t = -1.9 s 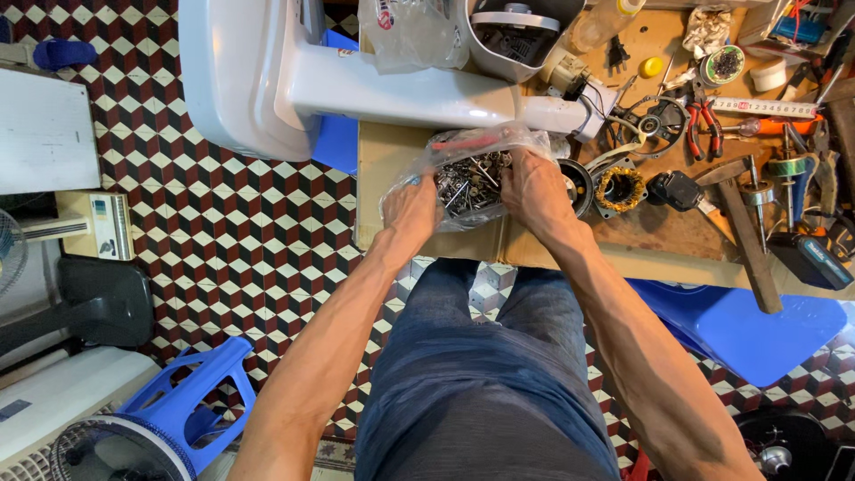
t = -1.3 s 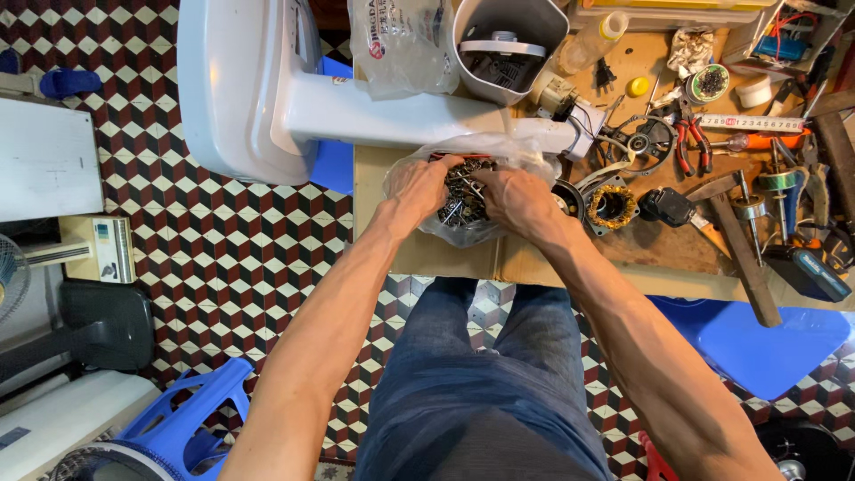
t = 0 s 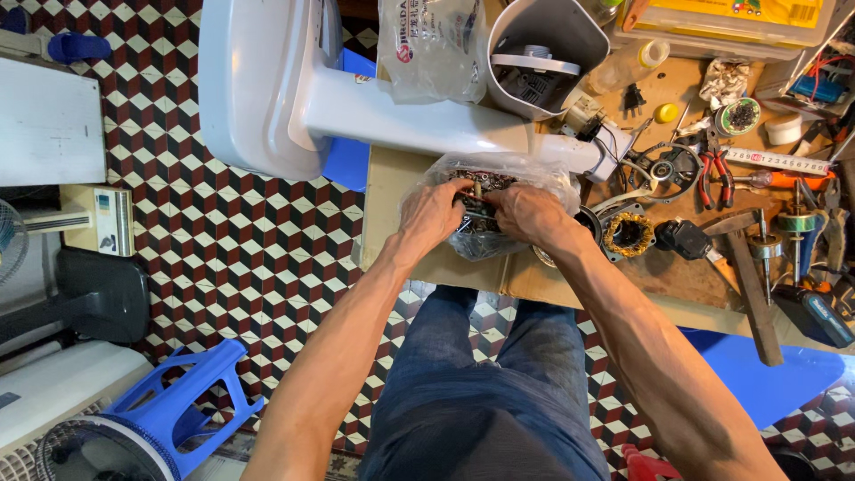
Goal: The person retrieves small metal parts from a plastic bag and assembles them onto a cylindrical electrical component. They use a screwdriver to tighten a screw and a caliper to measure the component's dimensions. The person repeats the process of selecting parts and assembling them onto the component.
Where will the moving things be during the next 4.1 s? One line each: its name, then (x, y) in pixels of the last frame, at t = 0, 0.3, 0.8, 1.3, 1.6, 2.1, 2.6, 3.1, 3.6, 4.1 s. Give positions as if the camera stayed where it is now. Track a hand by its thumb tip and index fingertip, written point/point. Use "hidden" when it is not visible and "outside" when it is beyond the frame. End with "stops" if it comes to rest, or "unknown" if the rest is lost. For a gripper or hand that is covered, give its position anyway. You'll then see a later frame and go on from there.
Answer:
clear plastic bag of screws and metal parts: (484, 203) (486, 206) (486, 200) (488, 204) (502, 209) (495, 201) (489, 197) (491, 200) (482, 215) (483, 218)
red perforated plastic strip: (474, 200) (482, 209) (492, 217) stops
left hand: (458, 204)/(469, 182) (460, 217)/(467, 204) (454, 192)/(459, 163) (444, 201)/(448, 208) (465, 206)/(473, 201) (430, 196)/(419, 204) (431, 177)/(414, 198) (425, 189)/(410, 202) (451, 236)/(414, 232) (414, 256)/(405, 276)
right hand: (506, 206)/(485, 199) (512, 205)/(511, 212) (523, 172)/(520, 154) (537, 197)/(533, 185) (543, 205)/(537, 189) (481, 237)/(476, 220) (481, 211)/(472, 187) (483, 232)/(473, 212) (466, 277)/(460, 253) (497, 231)/(496, 188)

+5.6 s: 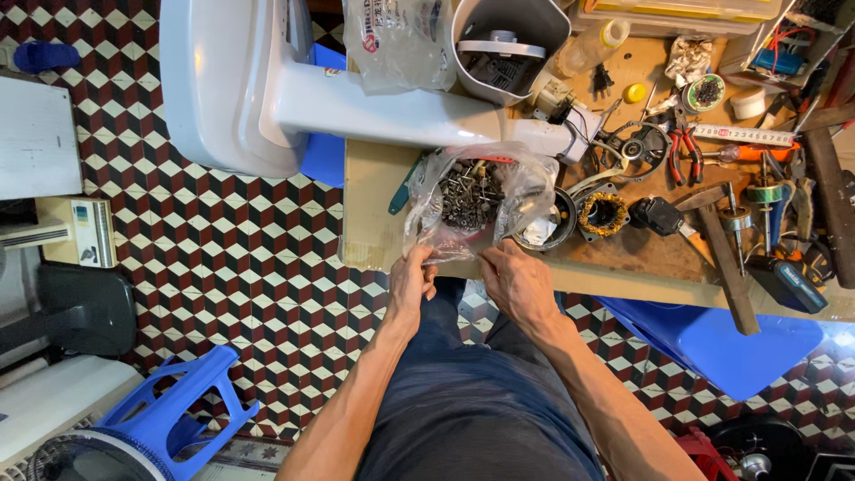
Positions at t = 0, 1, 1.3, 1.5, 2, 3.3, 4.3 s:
left hand: (422, 245)/(429, 261) (489, 216)/(490, 202) (459, 228)/(459, 214) (458, 222)/(455, 204) (455, 216)/(456, 168) (447, 232)/(448, 198) (458, 237)/(458, 212)
right hand: (480, 260)/(483, 259) (498, 254)/(503, 223) (501, 246)/(509, 217) (495, 230)/(502, 202) (502, 198)/(501, 169) (514, 235)/(509, 213) (513, 222)/(516, 215)

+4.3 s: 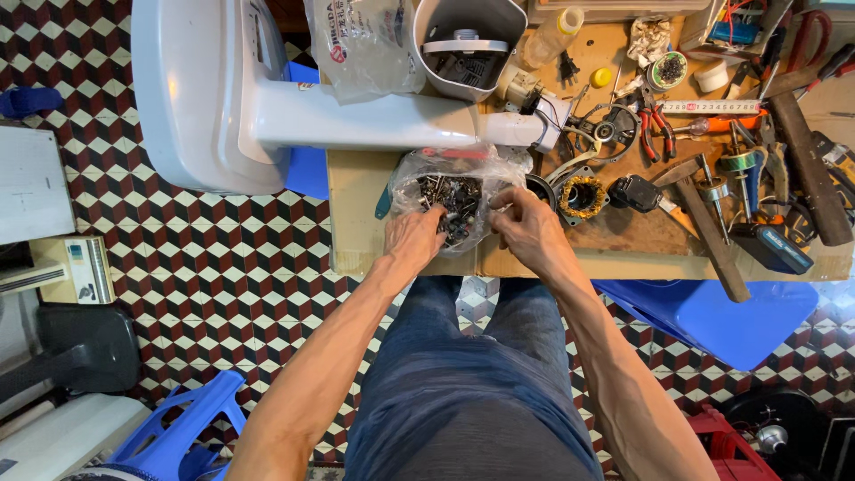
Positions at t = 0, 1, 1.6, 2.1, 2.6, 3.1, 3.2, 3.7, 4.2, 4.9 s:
silver motor rotor with steel shaft: (713, 190) (713, 190) (713, 190) (696, 191) (698, 185) (744, 201) (738, 195) (743, 184) (734, 182) (767, 160)
small brass-colored sleeve: hidden (463, 226) (580, 229) (631, 175) (671, 167) (710, 132) (708, 134) (717, 148) (721, 151) (759, 145)
small dark sleeve: (502, 208) (543, 224) (613, 236) hidden hidden hidden hidden hidden hidden hidden
left hand: (443, 238)/(441, 213) (451, 220)/(458, 217) (568, 230)/(576, 214) (623, 172)/(622, 172) (662, 166)/(660, 153) (701, 144)/(699, 120) (700, 143)/(696, 120) (714, 153)/(703, 130) (715, 145)/(716, 144) (749, 147)/(752, 146)
right hand: (493, 217)/(496, 210) (562, 223)/(541, 211) (634, 252)/(624, 233) (715, 201)/(706, 216) (691, 189)/(707, 172) (753, 219)/(748, 187) (745, 213)/(740, 182) (745, 201)/(737, 179) (740, 194)/(742, 195) (777, 170)/(757, 169)

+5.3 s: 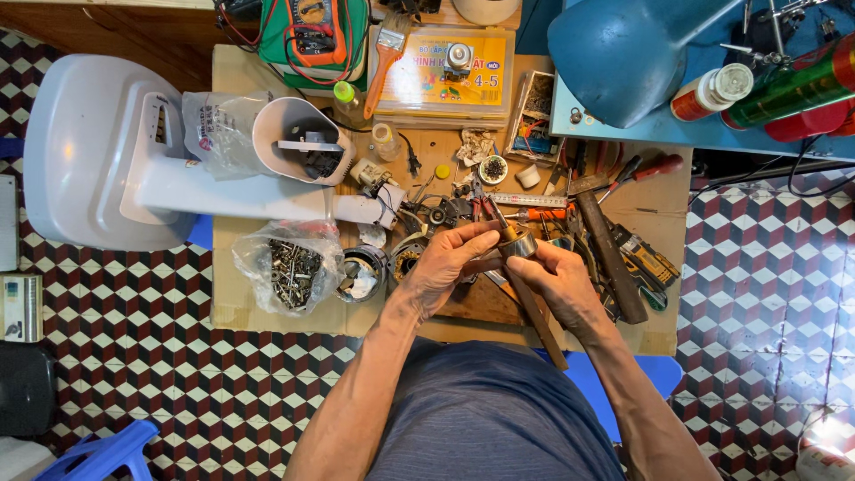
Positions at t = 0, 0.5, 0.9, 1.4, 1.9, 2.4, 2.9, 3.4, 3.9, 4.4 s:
silver motor rotor with steel shaft: (517, 246) (512, 248) (525, 237) (478, 238) (453, 220) (452, 225) (466, 234) (476, 243) (484, 243) (466, 240)
small brass-colored sleeve: (509, 232) (504, 235) (515, 226) (470, 225) (437, 213) (433, 220) (448, 229) (460, 242) (467, 246) (449, 239)
small dark sleeve: hidden hidden hidden hidden hidden (530, 261) (516, 257) (519, 244) (498, 242) (478, 244)
left hand: (487, 235)/(505, 229) (483, 213)/(490, 214) (499, 233)/(503, 220) (465, 241)/(468, 226) (447, 228)/(446, 216) (446, 232)/(442, 216) (461, 240)/(456, 223) (474, 242)/(476, 242) (482, 245)/(488, 238) (460, 246)/(452, 233)
right hand: (515, 263)/(508, 258) (505, 265)/(516, 268) (504, 255)/(518, 253) (548, 258)/(532, 252) (559, 266)/(544, 251) (543, 267)/(541, 242) (525, 260)/(520, 247) (530, 255)/(525, 239) (514, 256)/(506, 240) (562, 275)/(553, 287)

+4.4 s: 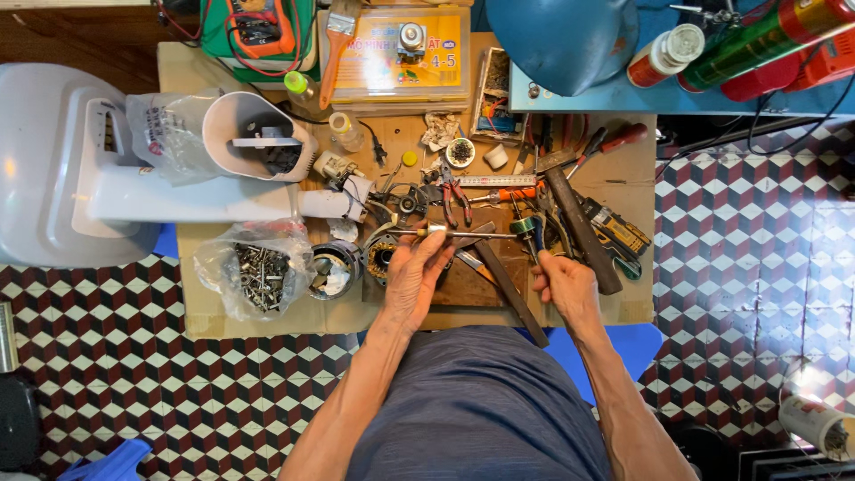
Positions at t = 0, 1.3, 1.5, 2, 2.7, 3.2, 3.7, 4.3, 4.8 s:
silver motor rotor with steel shaft: (437, 231) (441, 213) (445, 201) (475, 170) (470, 163) (462, 165) (459, 166) (433, 146) (416, 134)
green motor rotor with steel shaft: (525, 227) (468, 210) (471, 201) (503, 175) (496, 167) (487, 167) (483, 168) (457, 148) (441, 134)
small brass-colored sleeve: (422, 231) (436, 200) (445, 187) (479, 154) (469, 149) (460, 151) (457, 151) (431, 131) (413, 120)
small dark sleeve: (453, 234) (443, 229) (445, 218) (475, 190) (467, 183) (458, 184) (456, 186) (433, 164) (417, 152)
left hand: (434, 237)/(426, 225) (426, 211)/(440, 200) (434, 198)/(440, 185) (477, 174)/(482, 153) (459, 168)/(462, 144) (452, 171)/(457, 149) (448, 172)/(454, 152) (423, 149)/(427, 138) (406, 137)/(409, 128)
right hand: (541, 258)/(534, 270) (475, 205)/(461, 199) (483, 196)/(469, 186) (519, 173)/(503, 160) (509, 165)/(493, 150) (500, 167)/(485, 159) (497, 166)/(483, 159) (471, 140)/(456, 138) (454, 127)/(441, 131)

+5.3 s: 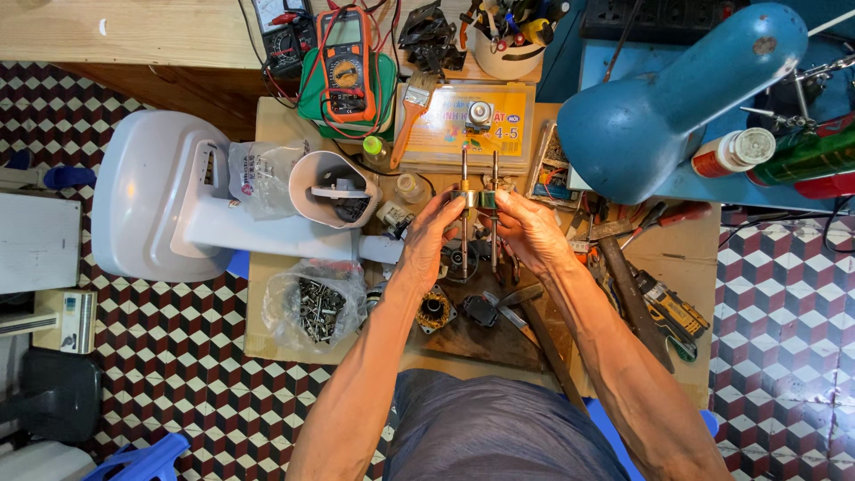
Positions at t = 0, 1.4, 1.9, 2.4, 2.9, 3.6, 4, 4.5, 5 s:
silver motor rotor with steel shaft: (466, 199) (465, 203) (465, 206) (480, 217) (541, 301) (554, 314) stops
green motor rotor with steel shaft: (490, 199) (488, 203) (490, 206) (505, 215) (583, 265) (553, 267) (494, 256) (483, 250) (463, 235)
small brass-colored sleeve: (465, 186) (463, 189) (464, 192) (478, 204) hidden hidden hidden hidden hidden
small dark sleeve: (465, 215) (463, 218) (464, 221) (481, 234) hidden hidden hidden hidden hidden
left hand: (457, 202)/(460, 190) (455, 207)/(456, 193) (456, 209)/(457, 195) (473, 220)/(474, 208) (553, 287)/(545, 286) (526, 247)/(534, 262) (499, 233)/(499, 249) (492, 210)/(481, 214) (469, 192)/(482, 211)
right hand: (504, 196)/(491, 196) (500, 199)/(486, 198) (501, 202)/(487, 201) (517, 210)/(504, 209) (610, 257)/(574, 261) (544, 274)/(549, 256) (491, 276)/(502, 272) (483, 263)/(494, 270) (485, 267)/(492, 264)

